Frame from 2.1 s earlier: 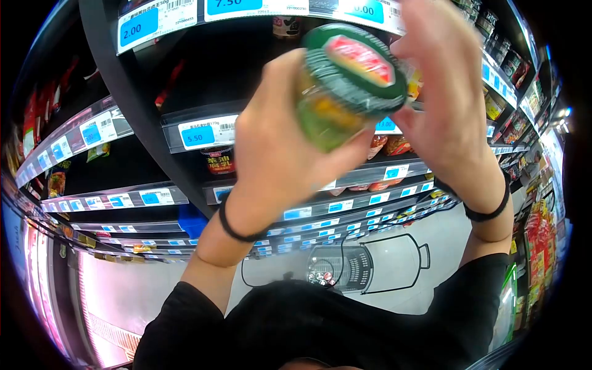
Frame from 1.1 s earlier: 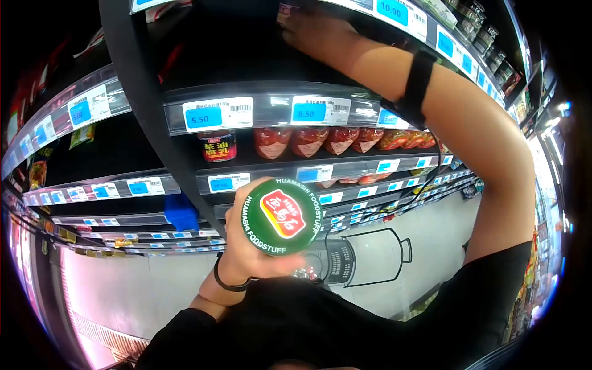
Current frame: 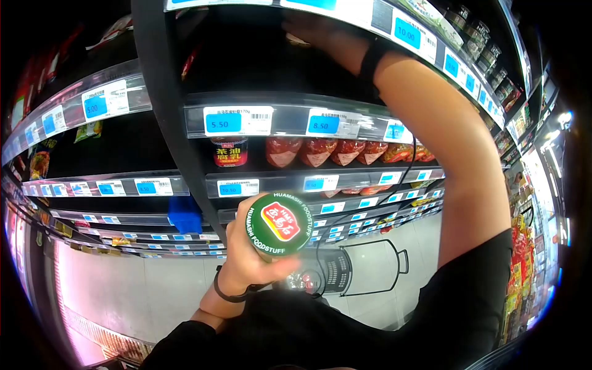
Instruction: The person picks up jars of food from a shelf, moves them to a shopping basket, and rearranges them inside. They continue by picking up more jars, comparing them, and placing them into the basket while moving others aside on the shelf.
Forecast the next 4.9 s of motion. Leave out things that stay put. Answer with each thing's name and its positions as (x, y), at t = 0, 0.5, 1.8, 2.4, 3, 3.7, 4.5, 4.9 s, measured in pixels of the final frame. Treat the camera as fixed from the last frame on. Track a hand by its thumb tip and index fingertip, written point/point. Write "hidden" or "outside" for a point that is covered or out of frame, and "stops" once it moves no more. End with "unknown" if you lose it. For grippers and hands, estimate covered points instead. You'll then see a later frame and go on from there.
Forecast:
green-lidded glass jar: (278, 227) (314, 238) (386, 242) (325, 264) (314, 263) (302, 270) stops
small red-lidded jar with dark label: (297, 35) (312, 70) (400, 256) (341, 277) (322, 273) (320, 271) (314, 266) (308, 263)
left hand: (301, 263)/(271, 195) (333, 274)/(312, 208) (392, 246)/(388, 231) (327, 264)/(321, 259) (313, 267)/(313, 260) (297, 270)/(302, 268) (298, 268)/(301, 267) (299, 266)/(297, 264)
right hand: (291, 26)/(273, 7) (332, 59)/(301, 42) (398, 260)/(400, 249) (336, 277)/(341, 277) (319, 275)/(323, 274) (317, 274)/(322, 271) (311, 267)/(315, 265) (306, 260)/(307, 259)

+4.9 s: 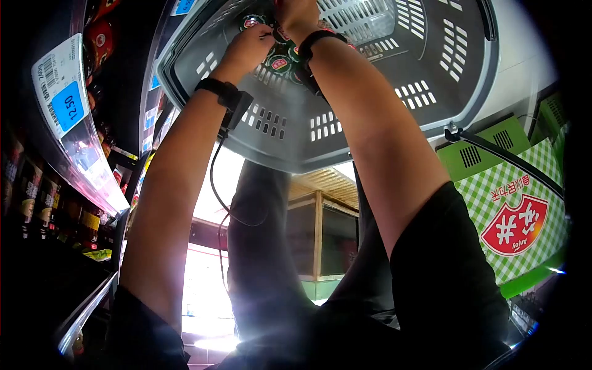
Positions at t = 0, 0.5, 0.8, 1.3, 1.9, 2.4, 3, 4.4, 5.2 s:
green-lidded glass jar: (281, 34) (267, 32) (258, 31) (237, 72) hidden hidden hidden hidden hidden
small red-lidded jar with dark label: (296, 8) (271, 10) (275, 11) (282, 21) (282, 21) hidden hidden hidden hidden
left hand: (270, 37)/(268, 30) (256, 26)/(251, 13) (263, 36)/(259, 28) outside/(490, 345) unknown
right hand: outside (268, 18)/outside (293, 14)/(297, 1) outside unknown

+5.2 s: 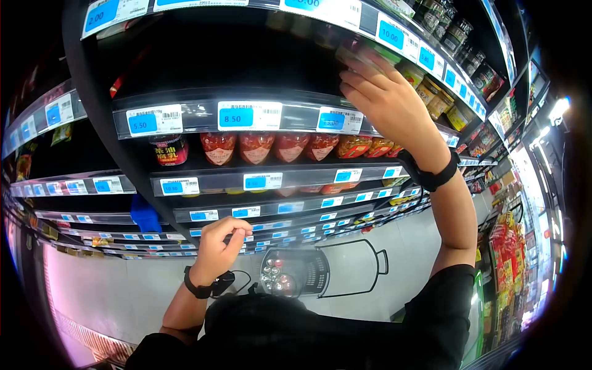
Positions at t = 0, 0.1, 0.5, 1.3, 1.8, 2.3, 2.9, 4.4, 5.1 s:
mayonnaise jar with pale green lid: (375, 63) (377, 64) (375, 67) (386, 78) stops
left hand: (243, 230)/(248, 229) (242, 229)/(248, 228) (243, 227)/(248, 226) (276, 212)/(288, 203) (313, 187)/(325, 149) (368, 166)/(374, 146) (411, 134)/(412, 118) (315, 54)/(304, 42) (302, 19)/(285, 6)
right hand: (362, 100)/(352, 88) (371, 104)/(361, 93) (370, 106)/(362, 96) (404, 137)/(393, 128) (420, 198)/(421, 189) (506, 300)/(502, 298) (494, 309)/(490, 308) (461, 316)/(452, 329) (413, 322)/(399, 326)

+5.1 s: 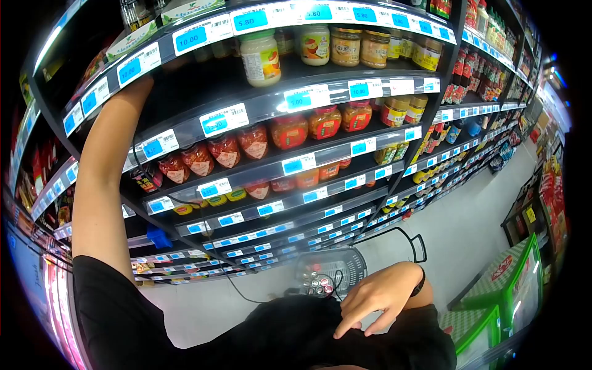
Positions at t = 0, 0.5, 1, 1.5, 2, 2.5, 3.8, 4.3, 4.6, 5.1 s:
red-lidded chili sauce jar: hidden hidden hidden (192, 62) (186, 76) (157, 96) hidden hidden hidden (117, 117)
red-lidded chili sauce jar: hidden hidden hidden hidden hidden hidden hidden (236, 57) (219, 65) (186, 87)
left hand: (190, 52)/(183, 47) (187, 57)/(181, 51) (191, 55)/(186, 48) (196, 55)/(196, 49) (186, 71)/(184, 64) (161, 89)/(155, 83) (234, 48)/(235, 42) (231, 45)/(230, 38) (222, 49)/(220, 41) (185, 91)/(177, 62)
right hand: (367, 334)/(336, 336) (349, 324)/(318, 318) (332, 318)/(307, 307) (326, 310)/(301, 300) (322, 310)/(295, 307) (326, 309)/(300, 306) (344, 296)/(320, 289) (348, 293)/(327, 284) (344, 294)/(322, 286) (320, 281)/(297, 273)

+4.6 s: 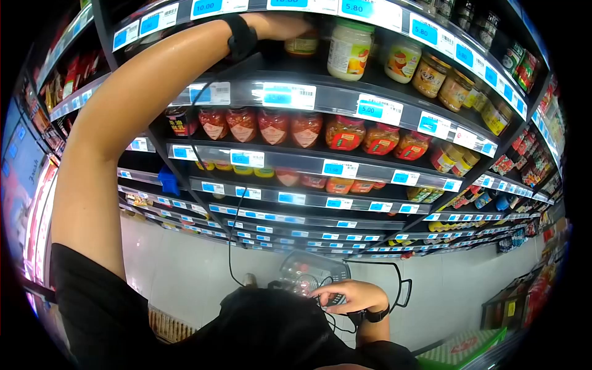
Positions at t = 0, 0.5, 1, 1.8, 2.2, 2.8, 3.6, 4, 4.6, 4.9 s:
red-lidded chili sauce jar: hidden (177, 47) (177, 47) (186, 48) (174, 51) (221, 139) (311, 223) (294, 222) (196, 176) (195, 164)
red-lidded chili sauce jar: (302, 39) (264, 46) (234, 46) (232, 39) (215, 46) (270, 141) (398, 245) (358, 228) (259, 175) (254, 169)
left hand: (311, 25)/(310, 16) (261, 49)/(263, 17) (163, 48)/(157, 40) (198, 55)/(193, 27) (189, 74)/(177, 29) (193, 120)/(256, 113) (280, 192)/(329, 189) (268, 195)/(304, 193) (171, 153)/(208, 148) (175, 142)/(209, 141)
right hand: (328, 311)/(312, 296) (314, 293)/(297, 277) (275, 113)/(293, 63) (229, 58)/(256, 19) (227, 73)/(237, 21) (321, 143)/(281, 112) (428, 247)/(394, 199) (394, 211)/(348, 193) (300, 142)/(255, 137) (299, 139)/(252, 135)

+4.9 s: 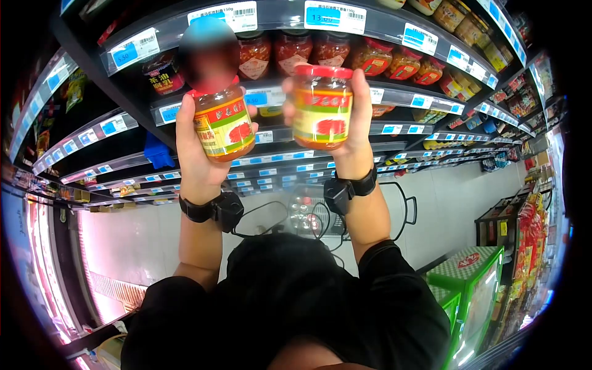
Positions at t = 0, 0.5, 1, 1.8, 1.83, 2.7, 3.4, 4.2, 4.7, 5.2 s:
red-lidded chili sauce jar: (223, 118) (228, 121) (247, 122) (276, 122) (278, 122) (341, 141) (360, 162) (350, 163) (331, 167) (255, 163)
red-lidded chili sauce jar: (322, 107) (356, 115) (361, 109) (358, 109) (360, 111) (475, 107) (475, 108) (452, 104) (421, 157) (383, 82)
left hand: (178, 98)/(227, 85) (186, 96)/(234, 84) (216, 88)/(281, 91) (243, 91)/(302, 97) (247, 91)/(306, 97) (315, 110)/(354, 115) (335, 136)/(366, 134) (312, 147)/(350, 129) (350, 175)/(318, 135) (277, 182)/(249, 132)
right hand: (361, 67)/(294, 66) (401, 91)/(341, 69) (394, 89)/(346, 68) (388, 89)/(344, 68) (393, 93)/(347, 71) (487, 98)/(463, 62) (486, 94)/(462, 63) (464, 84)/(435, 51) (421, 167)/(398, 112) (381, 104)/(355, 29)

